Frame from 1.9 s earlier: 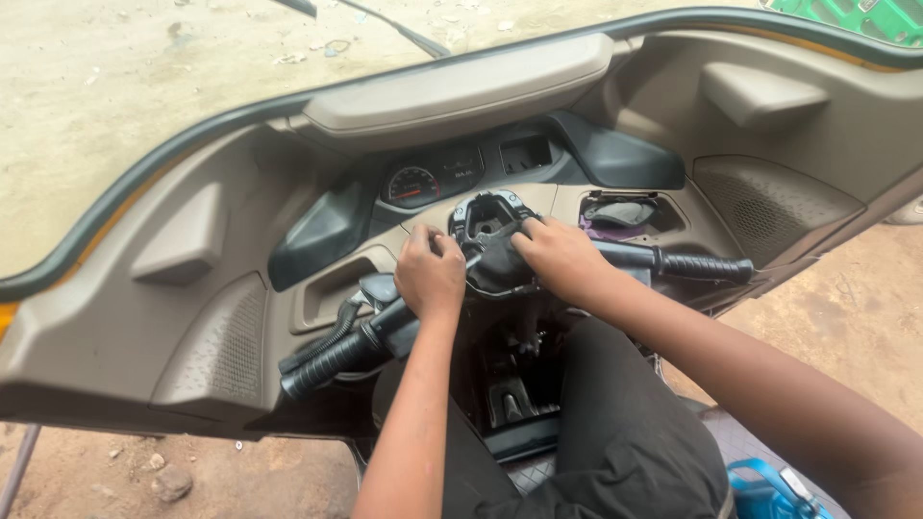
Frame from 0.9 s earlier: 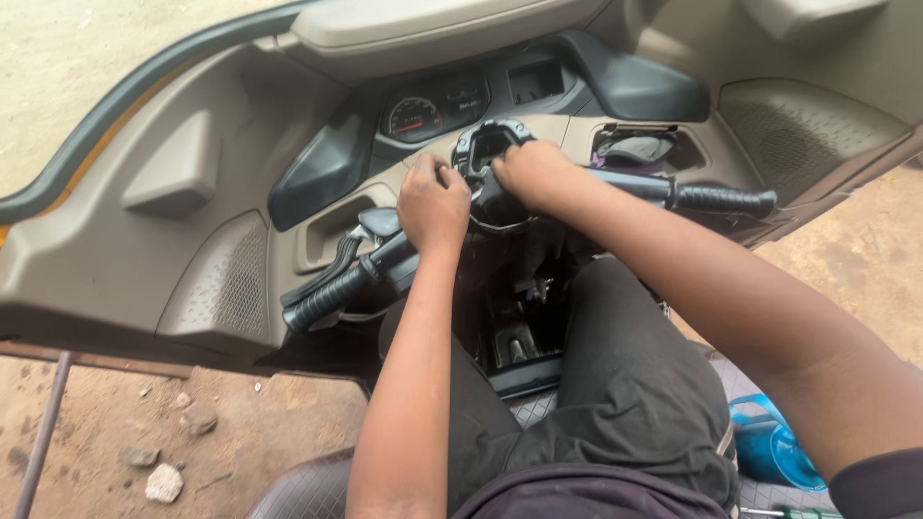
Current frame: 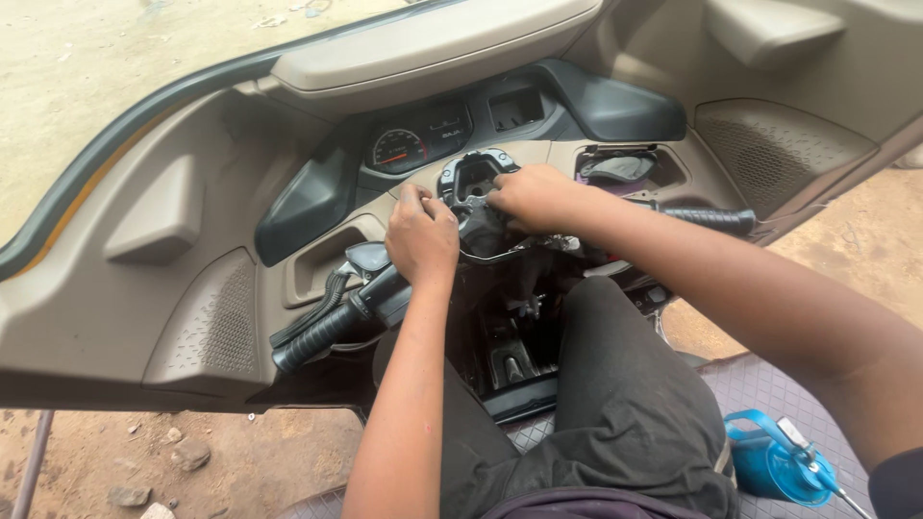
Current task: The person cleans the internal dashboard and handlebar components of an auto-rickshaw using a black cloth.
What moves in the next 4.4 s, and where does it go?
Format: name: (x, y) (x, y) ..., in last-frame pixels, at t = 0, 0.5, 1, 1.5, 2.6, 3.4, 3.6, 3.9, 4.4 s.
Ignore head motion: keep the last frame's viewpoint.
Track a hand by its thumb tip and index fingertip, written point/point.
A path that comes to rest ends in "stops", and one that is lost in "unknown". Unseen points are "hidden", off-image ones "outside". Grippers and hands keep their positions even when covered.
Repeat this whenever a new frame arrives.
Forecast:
black cloth: (483, 226) (487, 233) (491, 247) (532, 268) (504, 254) (518, 222) (567, 211) (611, 238) (573, 278)
left hand: (427, 197)/(427, 197) (422, 202)/(425, 196) (434, 213)/(422, 189) (425, 216)/(411, 191) (419, 209)/(410, 193) (429, 204)/(426, 205) (427, 203)/(426, 206) (466, 185)/(473, 169) (553, 201)/(544, 192)
right hand: (516, 226)/(501, 205) (517, 223)/(504, 214) (514, 228)/(506, 219) (583, 274)/(575, 236) (532, 258)/(519, 242) (537, 160)/(523, 168) (636, 131)/(599, 141) (626, 173)/(600, 172) (599, 210)/(569, 193)

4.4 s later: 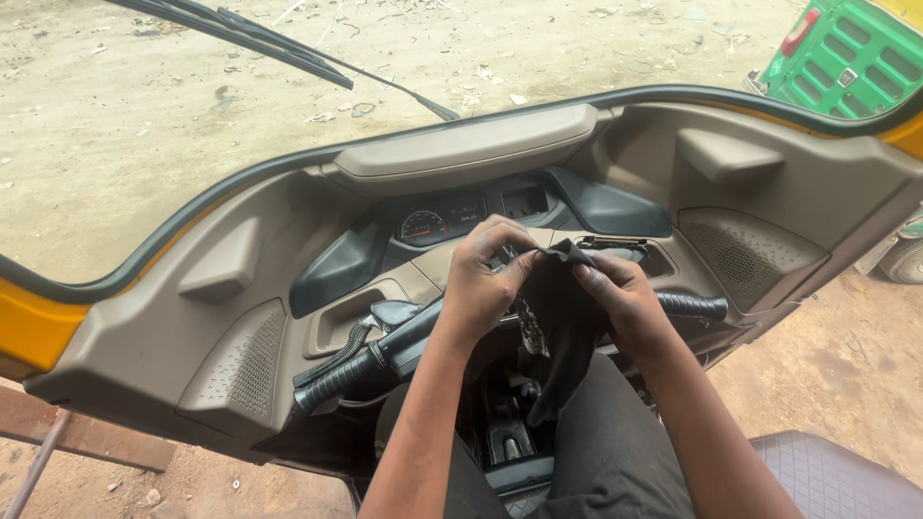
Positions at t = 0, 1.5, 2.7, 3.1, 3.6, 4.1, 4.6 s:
black cloth: (560, 320) (562, 361) (523, 263) (522, 274) (517, 272) (515, 288) (504, 287)
left hand: (543, 256)/(536, 249) outside/(651, 518) (417, 268)/(422, 264) (415, 270)/(419, 264) (415, 275)/(423, 267) stops
right hand: (581, 266)/(558, 253) (575, 312)/(571, 308) (470, 265)/(480, 266) (477, 268)/(480, 265) (479, 264)/(471, 245) (483, 261)/(468, 233) (480, 271)/(459, 251)

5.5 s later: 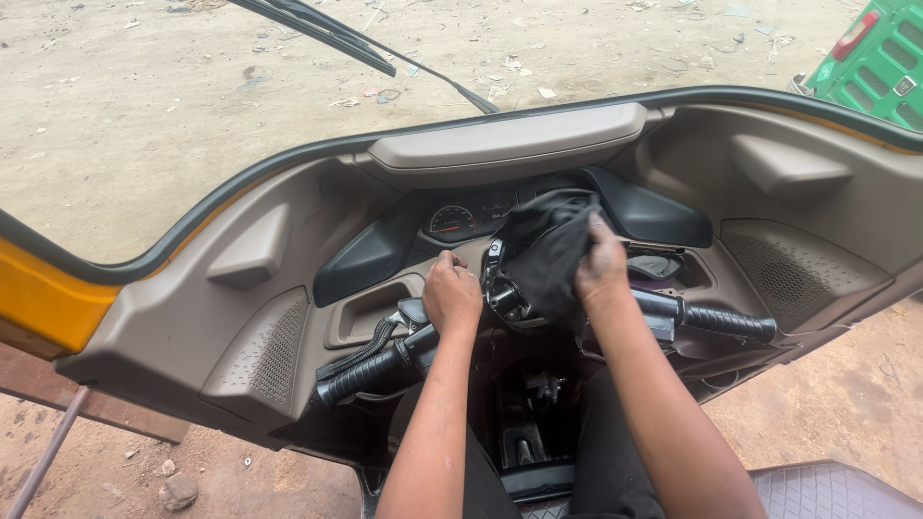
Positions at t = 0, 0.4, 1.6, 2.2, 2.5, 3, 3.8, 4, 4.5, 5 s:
black cloth: (548, 252) (540, 242) (542, 262) (542, 258) (519, 265) (533, 294) (561, 274) (575, 276) (594, 267) (597, 282)
right hand: (585, 214)/(571, 208) (532, 225)/(522, 211) (539, 237)/(558, 223) (526, 229)/(529, 219) (506, 256)/(496, 245) (555, 326)/(542, 322) (527, 244)/(538, 227) (547, 235)/(544, 238) (574, 219)/(563, 221) (544, 243)/(551, 228)

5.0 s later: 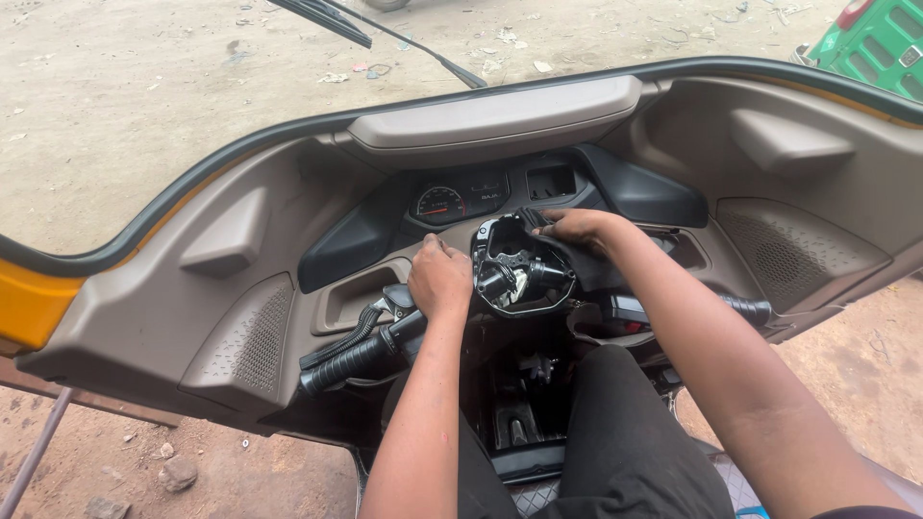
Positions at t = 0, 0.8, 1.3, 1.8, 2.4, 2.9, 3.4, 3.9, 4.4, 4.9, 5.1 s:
black cloth: (588, 271) (654, 299) (528, 217) (544, 253) (540, 287) (551, 266) (547, 289) (549, 266) (512, 273) (533, 265) (549, 282)
left hand: (445, 249)/(443, 251) (452, 250)/(450, 249) (445, 249)/(442, 249) (449, 246)/(446, 250) (430, 247)/(437, 244) (430, 251)/(438, 249) (427, 249)/(438, 247) (417, 248)/(431, 242) stops
right hand: (535, 232)/(543, 216) (658, 279)/(631, 259) (533, 215)/(523, 201) (584, 277)/(567, 255) (517, 339)/(496, 306) (572, 295)/(561, 253) (503, 338)/(489, 297) (475, 268)/(463, 243) (472, 229)/(474, 217) (516, 315)/(494, 287) (545, 332)/(527, 309)

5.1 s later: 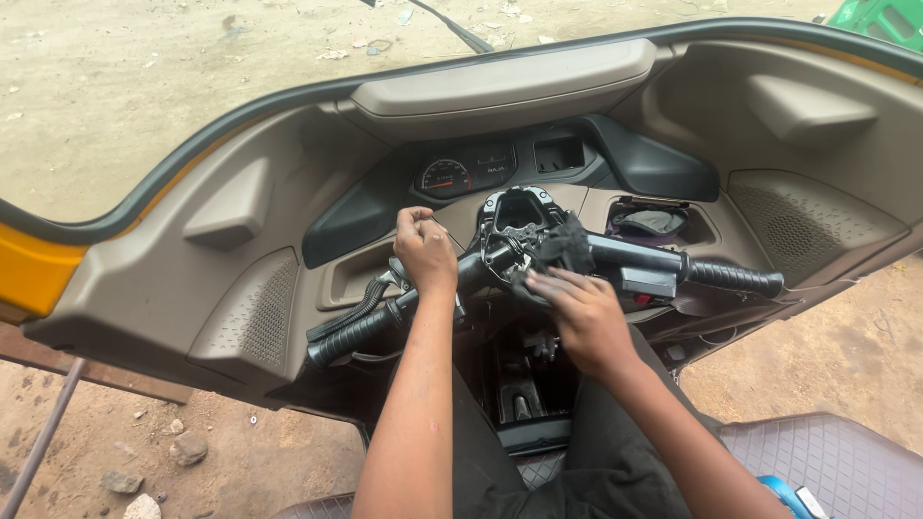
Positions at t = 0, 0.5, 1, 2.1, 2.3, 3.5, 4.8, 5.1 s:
black cloth: (557, 255) (547, 216) (521, 256) (586, 142) (529, 210) (507, 232) (553, 239) (509, 235)
left hand: (422, 225)/(430, 214) (431, 222)/(437, 214) (443, 219)/(444, 216) (446, 217)/(449, 220) (446, 218)/(449, 221) (456, 230)/(459, 230) (460, 240)/(447, 177) (462, 233)/(436, 172)
right hand: (553, 306)/(534, 283) (550, 176)/(547, 157) (496, 225)/(488, 219) (592, 142)/(605, 128) (537, 198)/(535, 183) (518, 204)/(511, 198) (517, 184)/(516, 173) (511, 223)/(493, 211)

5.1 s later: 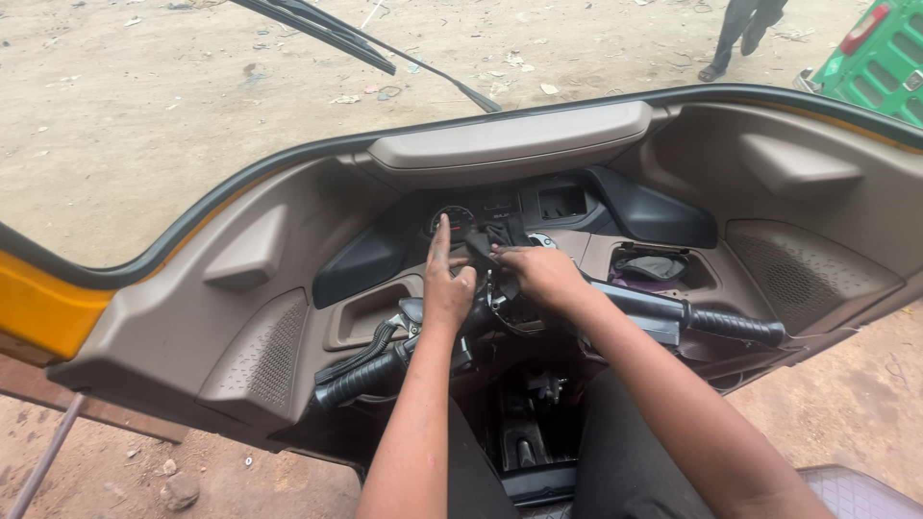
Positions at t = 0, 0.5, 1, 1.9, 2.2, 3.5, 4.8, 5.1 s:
black cloth: (511, 277) (536, 314) (564, 322) (495, 286) (509, 357) (572, 265) (576, 268) (554, 249)
left hand: (465, 275)/(442, 216) (456, 270)/(439, 229) (456, 268)/(424, 220) (451, 257)/(438, 226) (438, 248)/(444, 223) (451, 253)/(449, 238) (452, 255)/(454, 247) (453, 255)/(455, 248)
right hand: (513, 265)/(495, 253) (574, 360)/(555, 341) (591, 287)/(589, 264) (518, 288)/(499, 279) (519, 355)/(517, 340) (545, 236)/(552, 222) (564, 289)/(570, 275) (545, 270)/(548, 255)

